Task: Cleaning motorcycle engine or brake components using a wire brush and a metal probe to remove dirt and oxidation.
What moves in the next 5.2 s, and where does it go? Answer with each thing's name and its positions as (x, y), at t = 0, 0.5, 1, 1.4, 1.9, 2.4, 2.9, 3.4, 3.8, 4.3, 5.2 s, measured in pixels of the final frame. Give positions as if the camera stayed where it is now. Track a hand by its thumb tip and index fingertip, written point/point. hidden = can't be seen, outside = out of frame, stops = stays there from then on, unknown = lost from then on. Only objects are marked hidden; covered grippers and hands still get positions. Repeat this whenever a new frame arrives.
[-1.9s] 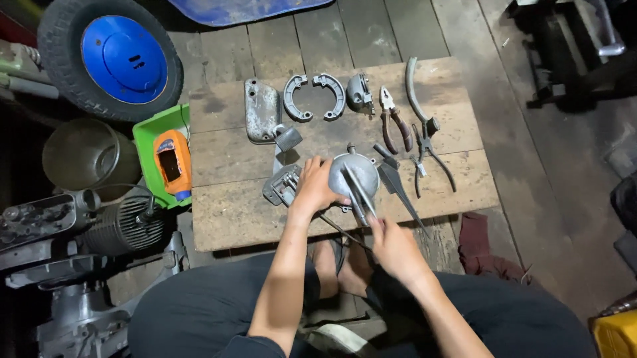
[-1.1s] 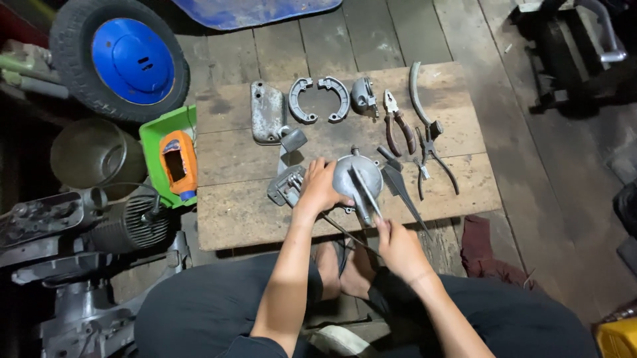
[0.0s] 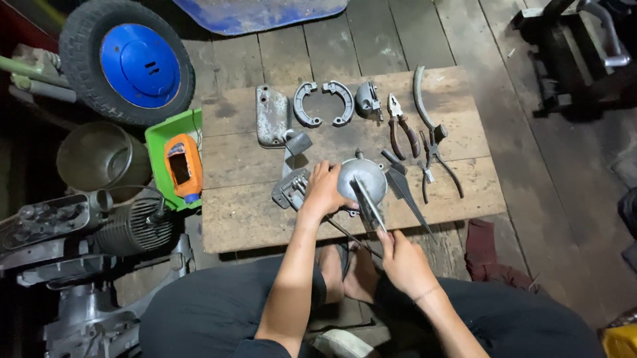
wire brush with red handle: (372, 209) (370, 183) (364, 160) (374, 185) (387, 212) (374, 177) (371, 164) (375, 182) (387, 213) (379, 189) (378, 171)
right hand: (382, 237)/(387, 247) (371, 202)/(374, 217) (367, 182)/(375, 195) (380, 211)/(383, 226) (394, 241)/(401, 251) (378, 197)/(382, 209) (371, 187)/(379, 200) (381, 207)/(382, 220) (394, 241)/(396, 255) (383, 215)/(383, 229) (378, 190)/(380, 204)

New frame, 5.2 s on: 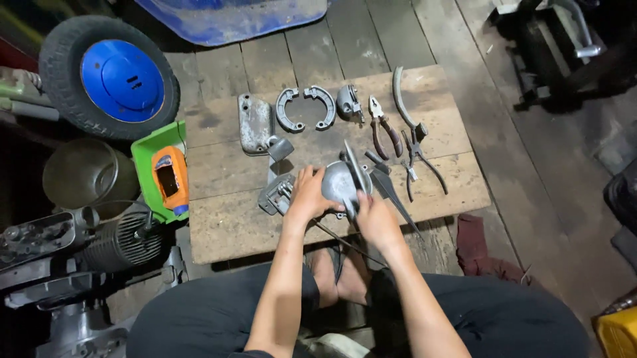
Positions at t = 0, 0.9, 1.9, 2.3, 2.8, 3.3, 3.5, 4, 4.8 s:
wire brush with red handle: (358, 174) (367, 208) (348, 165) (366, 206) (362, 210) (362, 194) (358, 210) (356, 202) (355, 202)
right hand: (360, 193)/(363, 206) (373, 230)/(376, 247) (346, 187)/(359, 202) (368, 228)/(373, 244) (367, 235)/(375, 251) (361, 220)/(368, 237) (362, 233)/(367, 250) (358, 226)/(367, 242) (357, 225)/(363, 238)

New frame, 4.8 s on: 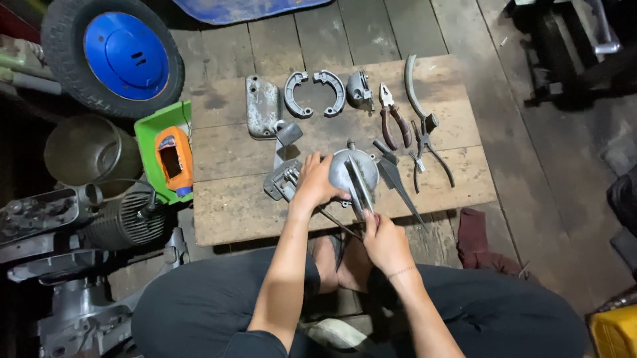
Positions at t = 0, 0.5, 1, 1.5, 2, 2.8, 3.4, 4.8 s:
wire brush with red handle: (364, 190) (364, 200) (365, 195) (359, 186) (357, 171) (365, 202) (367, 192) (360, 161)
right hand: (365, 213)/(370, 226) (369, 222)/(374, 237) (370, 220)/(375, 237) (364, 209)/(368, 226) (360, 193)/(362, 209) (372, 230)/(375, 244) (375, 222)/(372, 232) (361, 181)/(361, 198)

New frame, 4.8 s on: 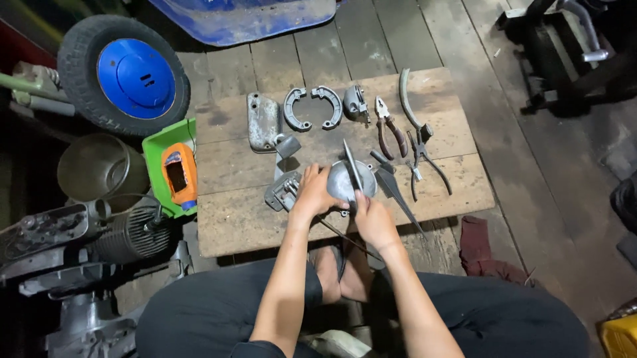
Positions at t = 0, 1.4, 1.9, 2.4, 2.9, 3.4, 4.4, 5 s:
wire brush with red handle: (355, 172) (370, 206) (370, 207) (362, 189) (359, 166) (362, 164) (362, 164) (382, 173)
dark tapered pointed metal piece: (390, 188) (390, 188) (390, 188) (390, 188) (390, 188) (390, 188) (390, 188) (398, 171)
right hand: (356, 192)/(358, 209) (374, 230)/(377, 241) (374, 230)/(376, 246) (366, 215)/(368, 229) (361, 189)/(364, 204) (363, 185)/(366, 202) (366, 188)/(366, 197) (385, 192)/(383, 204)

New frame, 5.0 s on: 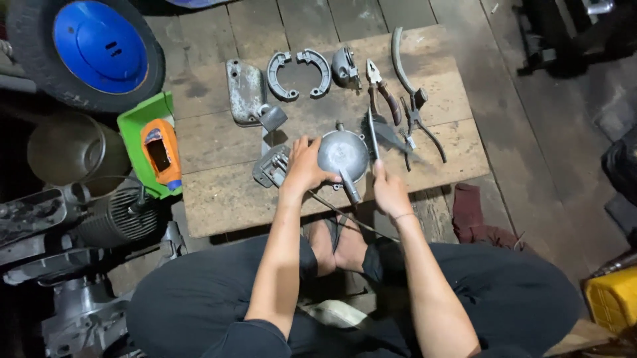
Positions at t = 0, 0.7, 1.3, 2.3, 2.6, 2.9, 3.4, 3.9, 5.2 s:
wire brush with red handle: (375, 142) (414, 143) (394, 148) (407, 144) (409, 144) (409, 144) (414, 144) (409, 140) (365, 165)
round domed metal cover: (342, 155) (342, 155) (344, 151) (331, 139) (328, 146) (330, 148) (327, 133) (263, 58) (209, 105)
left hand: (339, 183)/(319, 140) (338, 200)/(356, 154) (365, 173)/(335, 129) (307, 134)/(321, 128) (291, 133)/(319, 123) (295, 130)/(320, 123) (329, 133)/(312, 97) (288, 65)/(243, 7) (229, 127)/(211, 81)
right hand: (379, 161)/(376, 174) (416, 166)/(405, 185) (405, 169)/(390, 200) (418, 165)/(396, 190) (417, 165)/(396, 190) (418, 166)/(397, 191) (425, 164)/(402, 190) (420, 164)/(397, 187) (370, 190)/(384, 194)

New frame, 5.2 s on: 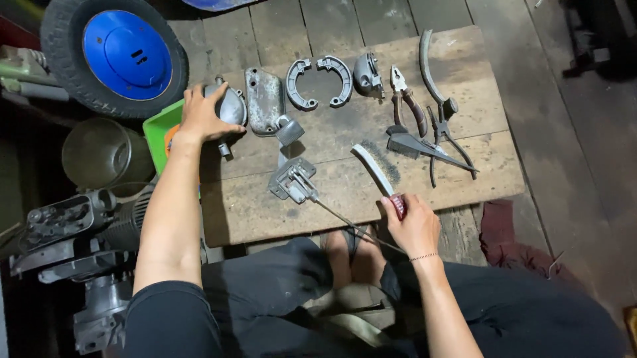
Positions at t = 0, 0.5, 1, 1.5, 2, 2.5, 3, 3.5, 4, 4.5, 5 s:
wire brush with red handle: (380, 175) (371, 173) (373, 169) (375, 168) (378, 167) (393, 160) (402, 153) (405, 152) (369, 183) (352, 181) (352, 187)
metal bracket assembly with long rod: (294, 179) (294, 179) (294, 179) (302, 181) (311, 180) (318, 191) (330, 200) (337, 206) (332, 204) (335, 201) (337, 202)
left hand: (242, 131)/(225, 84) (243, 127)/(228, 81) (260, 126)/(258, 96) (305, 140)/(291, 112) (304, 142)/(297, 114) (331, 145)/(329, 122) (355, 159)/(351, 138) (350, 153)/(344, 131) (335, 157)/(335, 127) (334, 162)/(336, 131) (342, 161)/(334, 132)
right hand: (384, 202)/(399, 206) (382, 200)/(393, 197) (385, 199)/(399, 194) (383, 205)/(400, 191) (386, 200)/(399, 190) (402, 193)/(407, 191) (410, 188)/(407, 188) (407, 190)/(404, 194) (382, 220)/(375, 218) (363, 214)/(368, 221) (360, 222)/(366, 222)

